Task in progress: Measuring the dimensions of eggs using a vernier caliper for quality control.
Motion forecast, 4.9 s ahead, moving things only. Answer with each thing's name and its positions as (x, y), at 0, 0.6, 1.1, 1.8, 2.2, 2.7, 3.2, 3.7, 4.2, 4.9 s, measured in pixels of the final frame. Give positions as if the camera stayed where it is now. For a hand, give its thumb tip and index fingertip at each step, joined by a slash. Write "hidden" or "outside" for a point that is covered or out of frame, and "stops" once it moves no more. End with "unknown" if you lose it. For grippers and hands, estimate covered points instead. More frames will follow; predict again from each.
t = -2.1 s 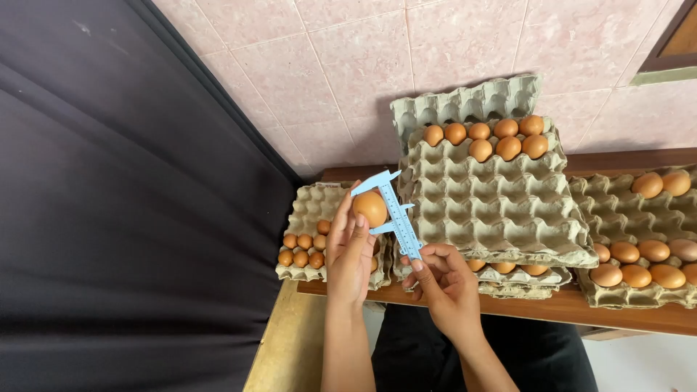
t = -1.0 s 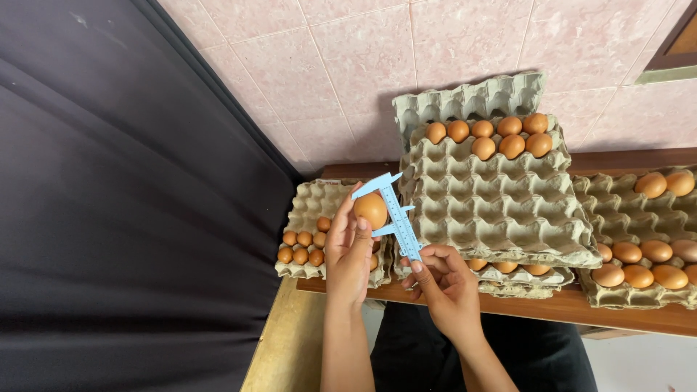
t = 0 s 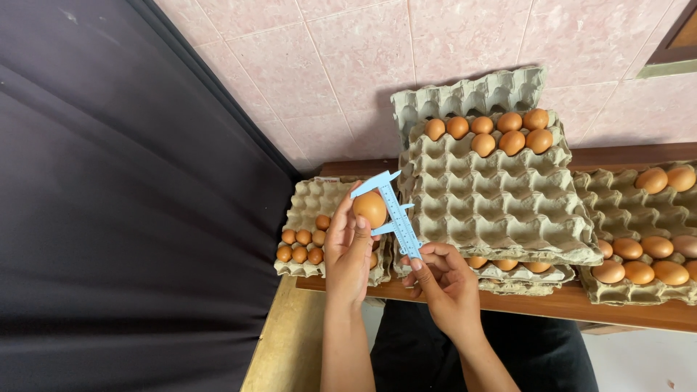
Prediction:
light blue vernier caliper: (399, 216) (399, 215) (399, 214) (400, 215) (402, 215) (423, 213) (410, 227) stops
brown egg: (369, 209) (369, 209) (370, 208) (372, 209) (369, 210) (364, 212) (375, 223) stops
left hand: (362, 217)/(358, 187) (363, 217)/(357, 189) (365, 215)/(359, 187) (366, 217)/(361, 189) (366, 216)/(361, 187) (363, 218)/(360, 192) (381, 240)/(371, 201) (375, 245)/(364, 203) stops
right hand: (416, 264)/(420, 254) (416, 262)/(419, 252) (417, 262)/(420, 252) (418, 262)/(422, 253) (423, 262)/(426, 253) (446, 253)/(448, 249) (433, 263)/(436, 255) (436, 264)/(434, 249) (446, 259)/(440, 243) (442, 259)/(438, 241)

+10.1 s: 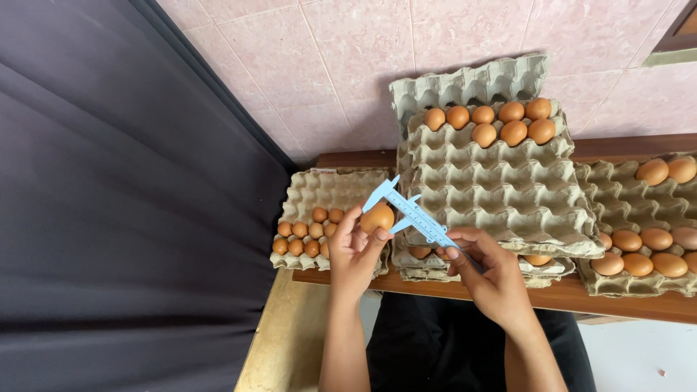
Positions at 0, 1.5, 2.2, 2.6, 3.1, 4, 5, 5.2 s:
light blue vernier caliper: (418, 218) (416, 222) (413, 222) (412, 224) (401, 224) (372, 247) (363, 255) (364, 254)
brown egg: (377, 218) (378, 221) (376, 219) (374, 221) (362, 224) (332, 242) stops
left hand: (385, 232)/(370, 203) (384, 235)/(369, 202) (380, 231)/(367, 203) (380, 234)/(367, 205) (368, 237)/(355, 206) (333, 257)/(323, 223) (327, 255)/(317, 228) (326, 255)/(318, 228)
right hand: (450, 254)/(446, 237) (445, 260)/(441, 244) (441, 261)/(438, 245) (440, 262)/(436, 245) (428, 265)/(424, 248) (397, 295)/(391, 270) (382, 307)/(379, 280) (384, 306)/(380, 278)

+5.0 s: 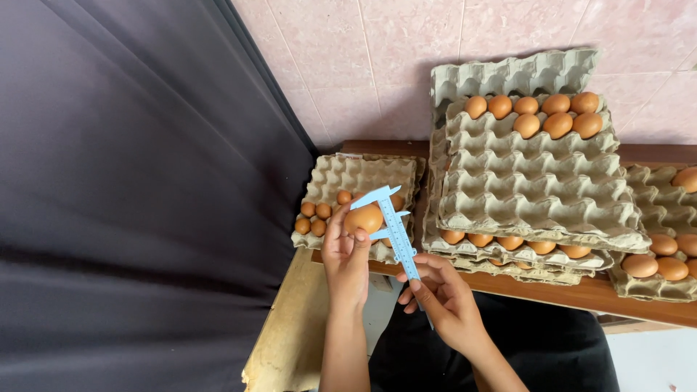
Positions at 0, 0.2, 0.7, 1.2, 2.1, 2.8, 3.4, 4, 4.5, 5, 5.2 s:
light blue vernier caliper: (397, 233) (398, 232) (402, 230) (407, 225) (438, 214) (443, 213) (443, 213) (445, 214) stops
brown egg: (364, 220) (364, 220) (370, 216) (370, 216) (400, 228) (407, 229) (407, 229) (410, 230) stops
left hand: (365, 228)/(352, 203) (364, 228)/(354, 203) (373, 227)/(360, 199) (375, 229)/(358, 200) (411, 243)/(393, 212) (418, 246)/(404, 212) (418, 245)/(403, 210) (420, 245)/(407, 212) stops
right hand: (415, 285)/(412, 258) (416, 284)/(413, 257) (420, 279)/(416, 255) (433, 271)/(425, 246) (501, 233)/(468, 216) (506, 230)/(475, 214) (507, 231)/(476, 214) (513, 228)/(479, 218) (516, 231)/(481, 219) stops

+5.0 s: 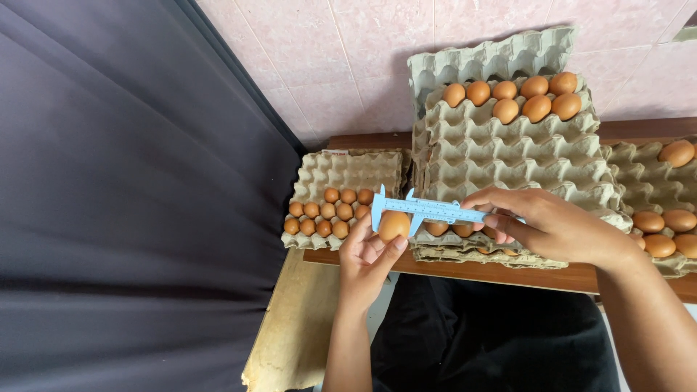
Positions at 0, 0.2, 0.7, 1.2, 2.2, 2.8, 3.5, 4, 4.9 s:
light blue vernier caliper: (428, 209) (428, 209) (436, 195) (426, 201) (422, 218) (422, 219) (426, 219) (425, 227) (465, 242)
brown egg: (394, 225) (394, 226) (374, 221) (378, 223) (381, 234) (382, 236) (386, 233) (381, 238) (438, 245)
left hand: (402, 241)/(388, 207) (403, 241)/(389, 206) (372, 224)/(372, 198) (373, 229)/(370, 204) (384, 249)/(373, 210) (386, 248)/(375, 211) (389, 244)/(374, 205) (355, 226)/(384, 207) (440, 261)/(441, 229)
right hand: (495, 222)/(462, 213) (498, 221)/(462, 212) (498, 219)/(469, 201) (484, 226)/(456, 213) (490, 240)/(459, 223) (491, 242)/(461, 225) (492, 235)/(464, 221) (489, 245)/(463, 231) (457, 250)/(446, 264)

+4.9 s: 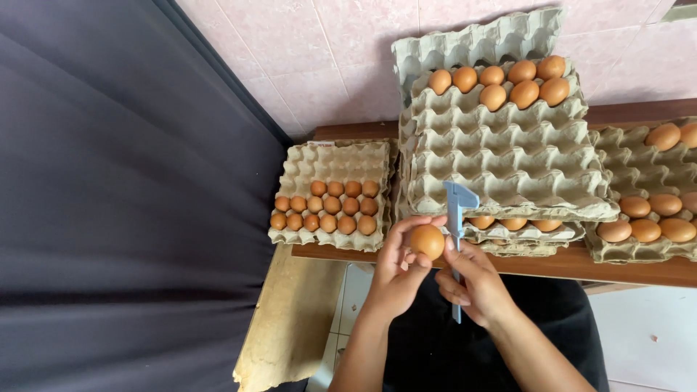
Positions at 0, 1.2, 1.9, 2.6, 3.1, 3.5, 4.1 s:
light blue vernier caliper: (455, 234) (452, 314) (441, 312) (484, 317) (489, 294) (505, 243) (411, 182)
brown egg: (426, 242) (294, 182) (298, 184) stops
brown egg: (440, 81) (440, 81) (440, 81) (431, 82) (431, 65) (406, 167) (359, 191)
left hand: (428, 257)/(430, 224) (304, 186)/(293, 174) (330, 162)/(323, 151) (435, 93)/(440, 71) (428, 68)/(420, 51) (382, 169)/(397, 140) (329, 197)/(356, 156)
right hand: (446, 242)/(436, 257) (465, 330)/(456, 313) (456, 327)/(447, 313) (503, 331)/(490, 316) (507, 327)/(500, 291) (514, 289)/(511, 230) (435, 243)/(432, 204)

